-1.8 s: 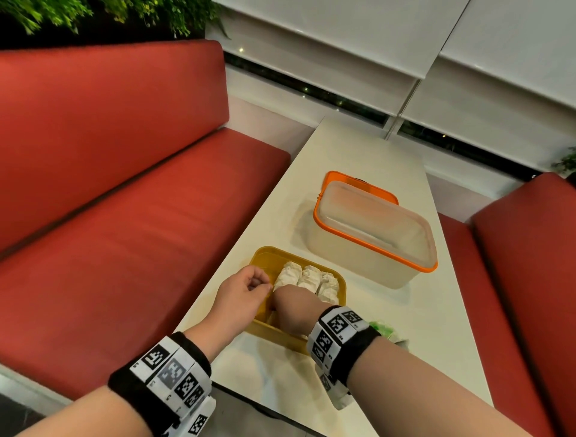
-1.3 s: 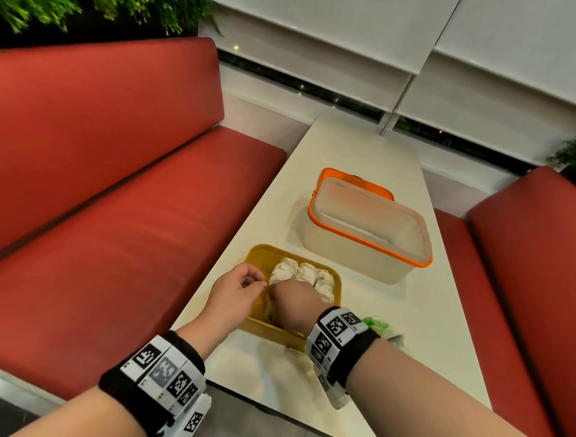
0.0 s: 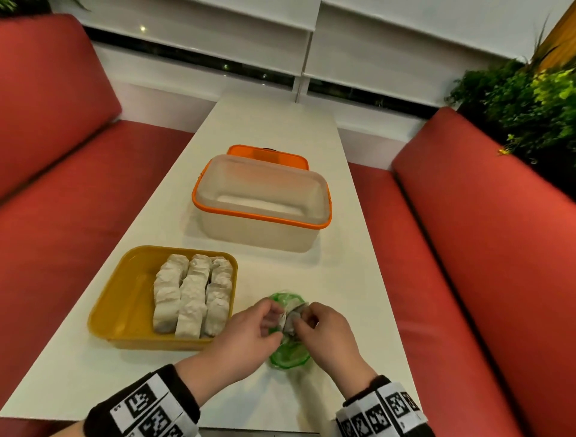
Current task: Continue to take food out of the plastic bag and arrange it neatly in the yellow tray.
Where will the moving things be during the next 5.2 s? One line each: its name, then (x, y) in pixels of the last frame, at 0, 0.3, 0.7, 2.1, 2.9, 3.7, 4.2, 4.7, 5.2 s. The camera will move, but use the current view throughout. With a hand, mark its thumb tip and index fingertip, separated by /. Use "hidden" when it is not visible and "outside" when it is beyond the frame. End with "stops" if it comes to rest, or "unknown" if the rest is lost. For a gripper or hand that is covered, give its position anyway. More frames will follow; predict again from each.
green and clear plastic bag: (289, 335) (289, 336) (277, 328) stops
white dumpling: (292, 320) (292, 320) (296, 312) (298, 305) (230, 316) (153, 317) (148, 326) hidden hidden
white dumpling: hidden hidden hidden (282, 308) (215, 310) (105, 294) (130, 294) (147, 324) (156, 324)
left hand: (282, 329)/(286, 309) (281, 328)/(284, 307) (294, 319)/(293, 299) (303, 317)/(302, 303) (237, 323)/(236, 302) (117, 297)/(117, 286) (142, 305)/(140, 299) (125, 302)/(128, 294) (126, 299)/(127, 293)
right hand: (294, 319)/(303, 327) (295, 321)/(298, 322) (301, 323)/(301, 311) (305, 318)/(306, 320) (238, 316)/(234, 315) (169, 308)/(165, 305) (132, 295)/(131, 264) (158, 311)/(150, 315) (156, 320)/(159, 324)

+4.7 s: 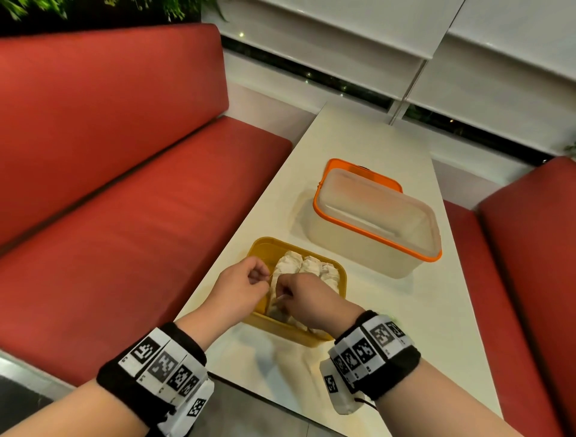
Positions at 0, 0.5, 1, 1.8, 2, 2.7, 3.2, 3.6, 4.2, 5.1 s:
green and clear plastic bag: (400, 349) (400, 349) (400, 349) (400, 349) (400, 349) (390, 350) (392, 352) (392, 351) (403, 358) (399, 364)
white dumpling: hidden hidden hidden hidden hidden hidden hidden hidden (395, 340) (430, 335)
left hand: (263, 284)/(271, 278) (264, 281)/(269, 277) (264, 282)/(270, 277) (315, 290)/(319, 286) (360, 315)/(370, 313) (378, 363)/(371, 310) (376, 369)/(373, 319) (379, 368)/(377, 318) (400, 366)/(388, 315) (420, 293)/(410, 292)
right hand: (285, 299)/(279, 300) (276, 306)/(277, 310) (274, 307)/(280, 312) (401, 322)/(405, 320) (414, 341)/(420, 333) (398, 357)/(401, 339) (404, 360)/(392, 329) (397, 365)/(393, 352) (404, 349)/(405, 342) (425, 335)/(427, 334)

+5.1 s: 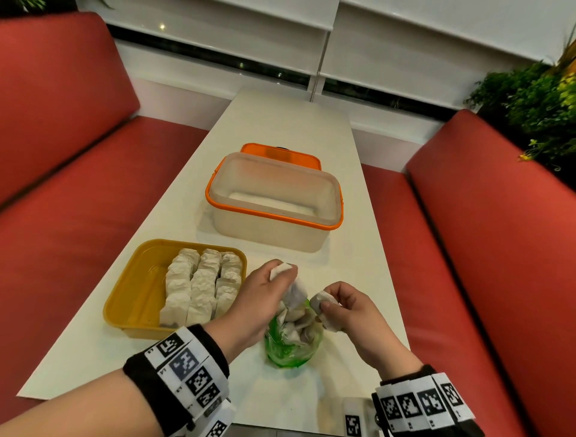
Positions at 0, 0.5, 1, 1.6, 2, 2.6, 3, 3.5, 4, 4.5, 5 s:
white dumpling: (323, 303) (307, 318) (282, 309) (276, 312) (284, 306) (279, 295) (282, 302) (284, 299) (261, 301) (206, 305) (121, 281)
white dumpling: hidden hidden hidden (306, 320) (309, 312) (305, 312) (308, 312) (302, 304) (279, 312) (226, 309) (154, 251)
left hand: (299, 265)/(296, 265) (308, 281)/(321, 303) (292, 324)/(296, 310) (279, 315)/(288, 310) (294, 305)/(297, 303) (298, 303)/(297, 293) (297, 306)/(300, 302) (306, 321)/(308, 304) (279, 327)/(287, 309) (229, 329)/(230, 307) (123, 297)/(136, 275)
right hand: (319, 304)/(320, 303) (311, 311)/(313, 311) (312, 312)/(309, 301) (317, 313)/(316, 315) (318, 313)/(319, 308) (327, 320)/(305, 298) (311, 310)/(315, 318) (301, 302)/(306, 312) (283, 304)/(285, 306) (240, 304)/(241, 305) (163, 240)/(164, 241)

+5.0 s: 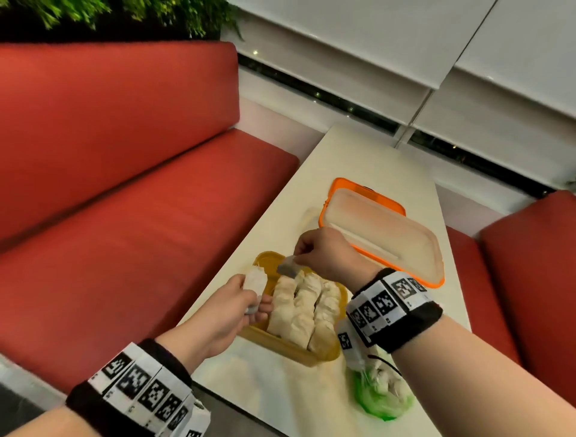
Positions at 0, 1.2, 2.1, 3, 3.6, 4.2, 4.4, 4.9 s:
white dumpling: (255, 285) (255, 290) (252, 290) (244, 289) (252, 274) (265, 279) (265, 279) (272, 275)
white dumpling: (288, 267) hidden (270, 266) hidden hidden hidden hidden hidden
left hand: (256, 300)/(265, 282) (259, 301)/(265, 283) (254, 302)/(264, 273) (248, 287)/(253, 284) (258, 277)/(259, 271) (250, 281)/(252, 273) (248, 283)/(251, 276) (259, 287)/(262, 283)
right hand: (297, 258)/(299, 260) (275, 253)/(264, 250) (280, 258)/(277, 258) (281, 261)/(276, 262) (257, 263)/(257, 264) (274, 265)/(270, 268) (275, 268)/(274, 266) (289, 255)/(291, 253)

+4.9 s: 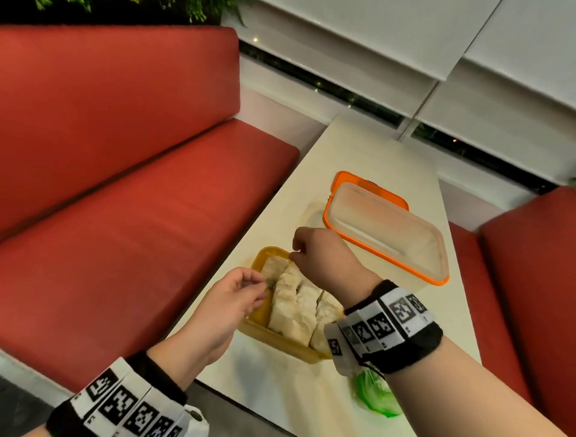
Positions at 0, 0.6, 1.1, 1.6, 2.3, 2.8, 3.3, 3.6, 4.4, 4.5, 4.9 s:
green and clear plastic bag: (377, 392) (377, 392) (382, 376) (394, 386) stops
white dumpling: hidden hidden (391, 359) (421, 378) (432, 364) (459, 365) (430, 364) (433, 359) (408, 344) (399, 338) (325, 286)
white dumpling: hidden hidden hidden (424, 353) (410, 357) (413, 352) (415, 348) (408, 363) (396, 354) (385, 348) (294, 298)
left hand: (263, 285)/(266, 281) (373, 342)/(377, 339) (391, 370)/(388, 343) (424, 365)/(421, 337) (426, 363)/(425, 365) (415, 344)/(426, 346) (428, 358)/(431, 348) (413, 349)/(428, 352) (410, 361)/(414, 338) (399, 353)/(405, 330) (297, 283)/(309, 280)
right hand: (293, 252)/(295, 250) (422, 391)/(419, 381) (401, 363)/(395, 364) (422, 365)/(425, 366) (428, 359)/(430, 354) (462, 358)/(461, 347) (428, 349)/(439, 342) (437, 348)/(442, 355) (411, 337)/(416, 340) (401, 330)/(405, 334) (336, 275)/(339, 280)

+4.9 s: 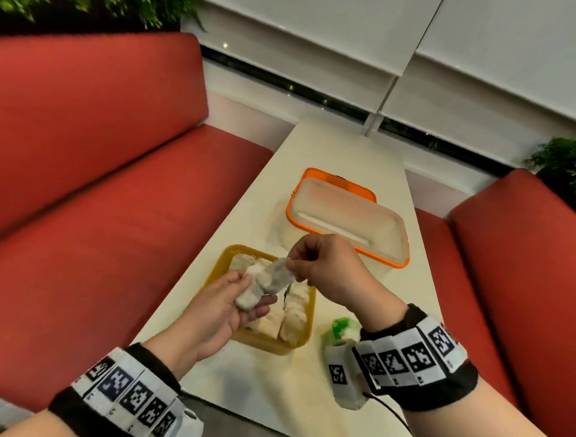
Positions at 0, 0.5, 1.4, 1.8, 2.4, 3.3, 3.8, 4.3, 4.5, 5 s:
green and clear plastic bag: (343, 333) (343, 333) (343, 333) (343, 333) (343, 333) (343, 333) (351, 359) (357, 359) (358, 362) (350, 370)
white dumpling: (278, 275) (233, 270) hidden hidden hidden hidden hidden hidden hidden hidden
white dumpling: (252, 290) (194, 275) (214, 269) (224, 272) (228, 282) stops
left hand: (254, 276)/(267, 273) (188, 263)/(206, 260) (211, 258)/(225, 255) (195, 257)/(203, 251) (187, 269)/(195, 267) (325, 302)/(332, 301) (353, 358)/(355, 328) (354, 373)/(358, 316) (353, 377)/(357, 317) (354, 376)/(345, 322)
right hand: (289, 264)/(291, 268) (241, 254)/(235, 259) (220, 254)/(219, 253) (232, 254)/(231, 255) (245, 263)/(242, 268) (387, 344)/(390, 345) (367, 364)/(371, 340) (381, 371)/(363, 342) (386, 370)/(360, 335) (374, 363)/(370, 341)

